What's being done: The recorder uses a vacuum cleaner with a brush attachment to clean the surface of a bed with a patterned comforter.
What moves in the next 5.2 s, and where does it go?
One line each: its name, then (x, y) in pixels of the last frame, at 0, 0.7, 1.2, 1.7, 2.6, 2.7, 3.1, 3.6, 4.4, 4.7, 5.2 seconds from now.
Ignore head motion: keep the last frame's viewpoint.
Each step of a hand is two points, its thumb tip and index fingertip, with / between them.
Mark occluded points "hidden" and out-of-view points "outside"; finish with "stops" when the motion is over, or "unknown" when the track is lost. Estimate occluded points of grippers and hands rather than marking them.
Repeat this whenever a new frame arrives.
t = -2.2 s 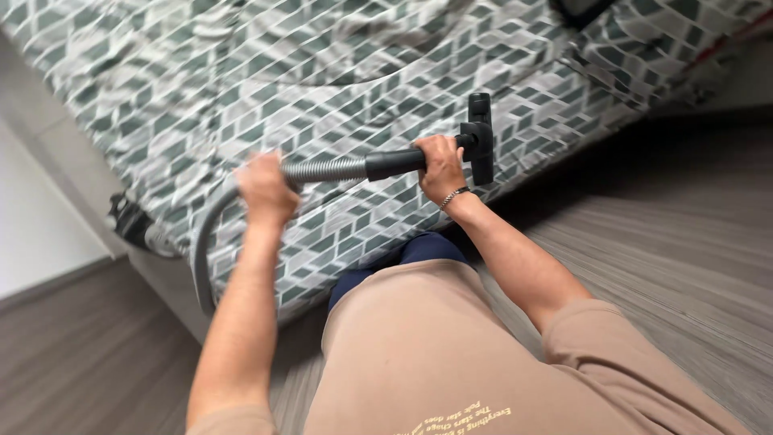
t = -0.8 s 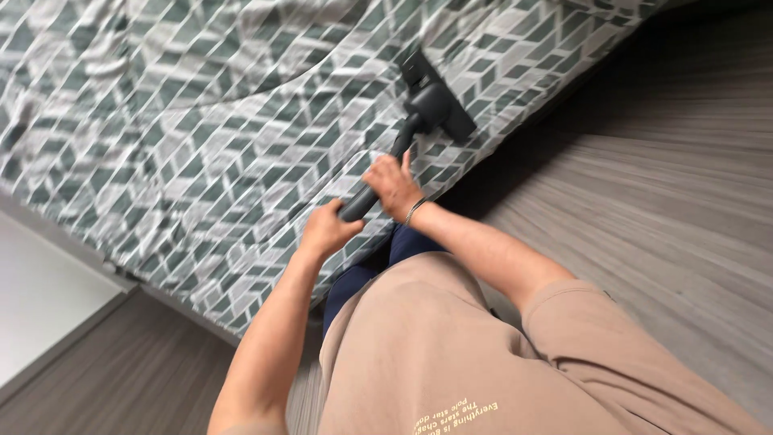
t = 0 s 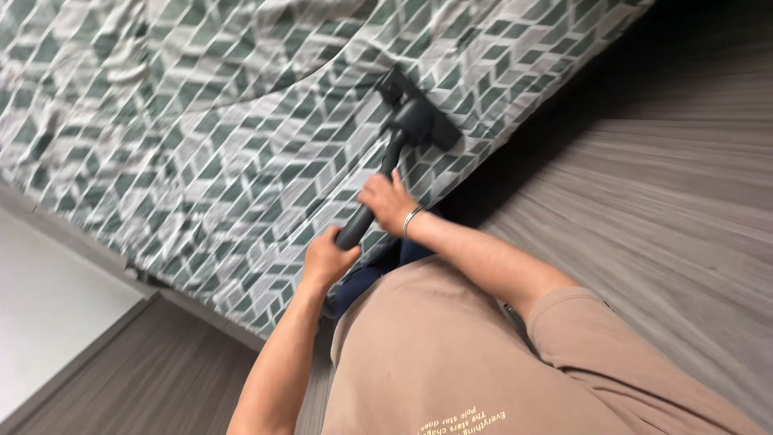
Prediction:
vacuum cleaner wand with black brush head and grey hose: (386, 167) (476, 52) (341, 172) (365, 125) (398, 44) (377, 80) (316, 205) (291, 207) (276, 219) (277, 206) (259, 175)
left hand: (357, 246)/(343, 232) (444, 126)/(423, 118) (312, 253)/(296, 244) (352, 204)/(334, 197) (382, 131)/(361, 129) (359, 162)/(340, 159) (325, 271)/(316, 270) (344, 342)/(332, 340) (378, 355)/(385, 364) (385, 348)/(399, 359) (419, 323)/(430, 335)
right hand: (375, 208)/(362, 198) (467, 116)/(467, 67) (356, 240)/(322, 209) (371, 196)/(354, 160) (430, 142)/(419, 113) (411, 160)/(398, 131) (336, 260)/(302, 237) (291, 233)/(260, 220) (285, 240)/(259, 226) (288, 218)/(263, 203) (278, 169)/(256, 149)

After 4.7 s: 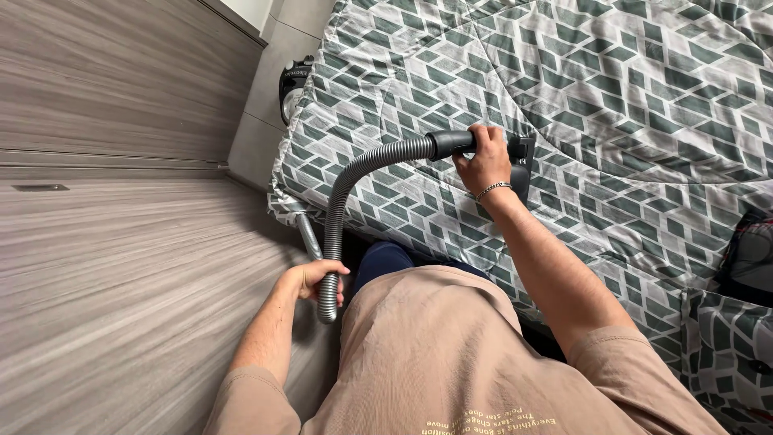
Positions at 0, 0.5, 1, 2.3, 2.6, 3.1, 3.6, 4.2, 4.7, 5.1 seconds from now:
vacuum cleaner wand with black brush head and grey hose: (464, 141) (509, 124) (515, 143) (520, 183) (512, 187) (668, 206) (661, 213) (457, 207) (635, 212) (692, 207)
left hand: (347, 271)/(340, 288) (416, 293)/(403, 307) (385, 207)/(368, 191) (463, 196)/(463, 174) (447, 201)/(449, 181) (605, 224)/(598, 201) (613, 239)/(595, 226) (400, 229)/(396, 213) (578, 235)/(563, 216) (630, 227)/(616, 207)
right hand: (457, 153)/(470, 131) (498, 134)/(515, 114) (514, 152)/(524, 131) (524, 207)/(535, 186) (572, 233)/(580, 220) (668, 273)/(674, 261) (638, 278)/(645, 264) (544, 256)/(550, 244) (608, 288)/(619, 275) (638, 296)/(651, 285)

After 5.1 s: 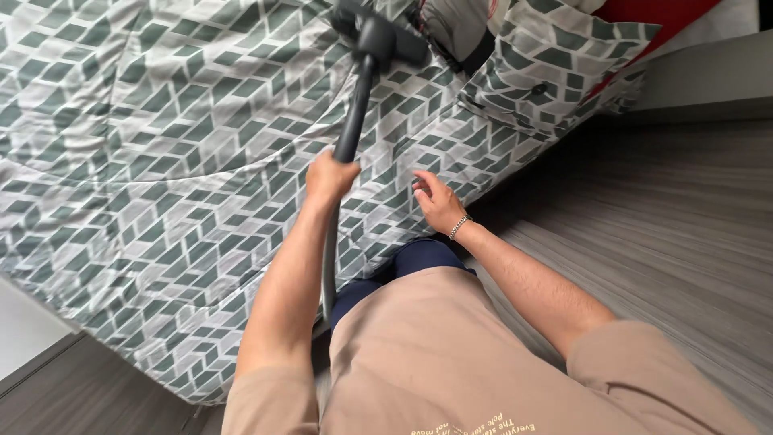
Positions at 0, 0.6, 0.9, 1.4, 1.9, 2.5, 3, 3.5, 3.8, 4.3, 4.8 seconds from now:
vacuum cleaner wand with black brush head and grey hose: (359, 103) (298, 266) (349, 191) (389, 147) (294, 265) (411, 195) (390, 216) (308, 283) (377, 233) (442, 201) (332, 276)
left hand: (353, 166)/(336, 162) (276, 339)/(260, 325) (324, 254)/(309, 242) (365, 207)/(350, 193) (255, 330)/(239, 311) (376, 246)/(362, 230) (358, 269)/(340, 253) (269, 347)/(258, 330) (341, 286)/(330, 269) (410, 251)/(393, 235) (294, 335)/(281, 318)
right hand: (418, 191)/(416, 172) (365, 226)/(360, 209) (406, 216)/(404, 199) (438, 215)/(438, 198) (375, 252)/(373, 235) (433, 244)/(434, 228) (411, 243)/(412, 226) (395, 257)/(393, 241) (416, 247)/(415, 233) (444, 235)/(447, 221) (395, 258)/(395, 244)

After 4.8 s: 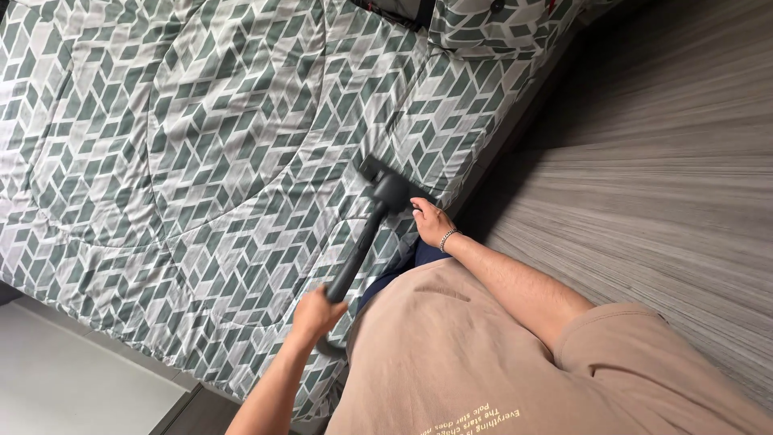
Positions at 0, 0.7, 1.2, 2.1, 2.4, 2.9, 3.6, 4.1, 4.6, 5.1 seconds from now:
vacuum cleaner wand with black brush head and grey hose: (362, 244) (448, 134) (415, 171) (418, 165) (457, 121) (375, 215) (407, 170) (428, 136) (340, 251) (386, 162)
left hand: (344, 305)/(329, 295) (428, 187)/(410, 178) (389, 226)/(373, 214) (401, 222)/(383, 215) (442, 172)/(422, 166) (355, 274)/(338, 265) (390, 228)/(374, 222) (411, 192)/(394, 186) (324, 318)/(307, 306) (375, 225)/(359, 217)
right hand: (417, 211)/(414, 199) (461, 173)/(458, 164) (443, 182)/(441, 173) (443, 185)/(442, 179) (463, 172)/(459, 167) (427, 184)/(426, 179) (448, 171)/(446, 168) (451, 163)/(449, 160) (409, 182)/(407, 183) (439, 168)/(435, 170)

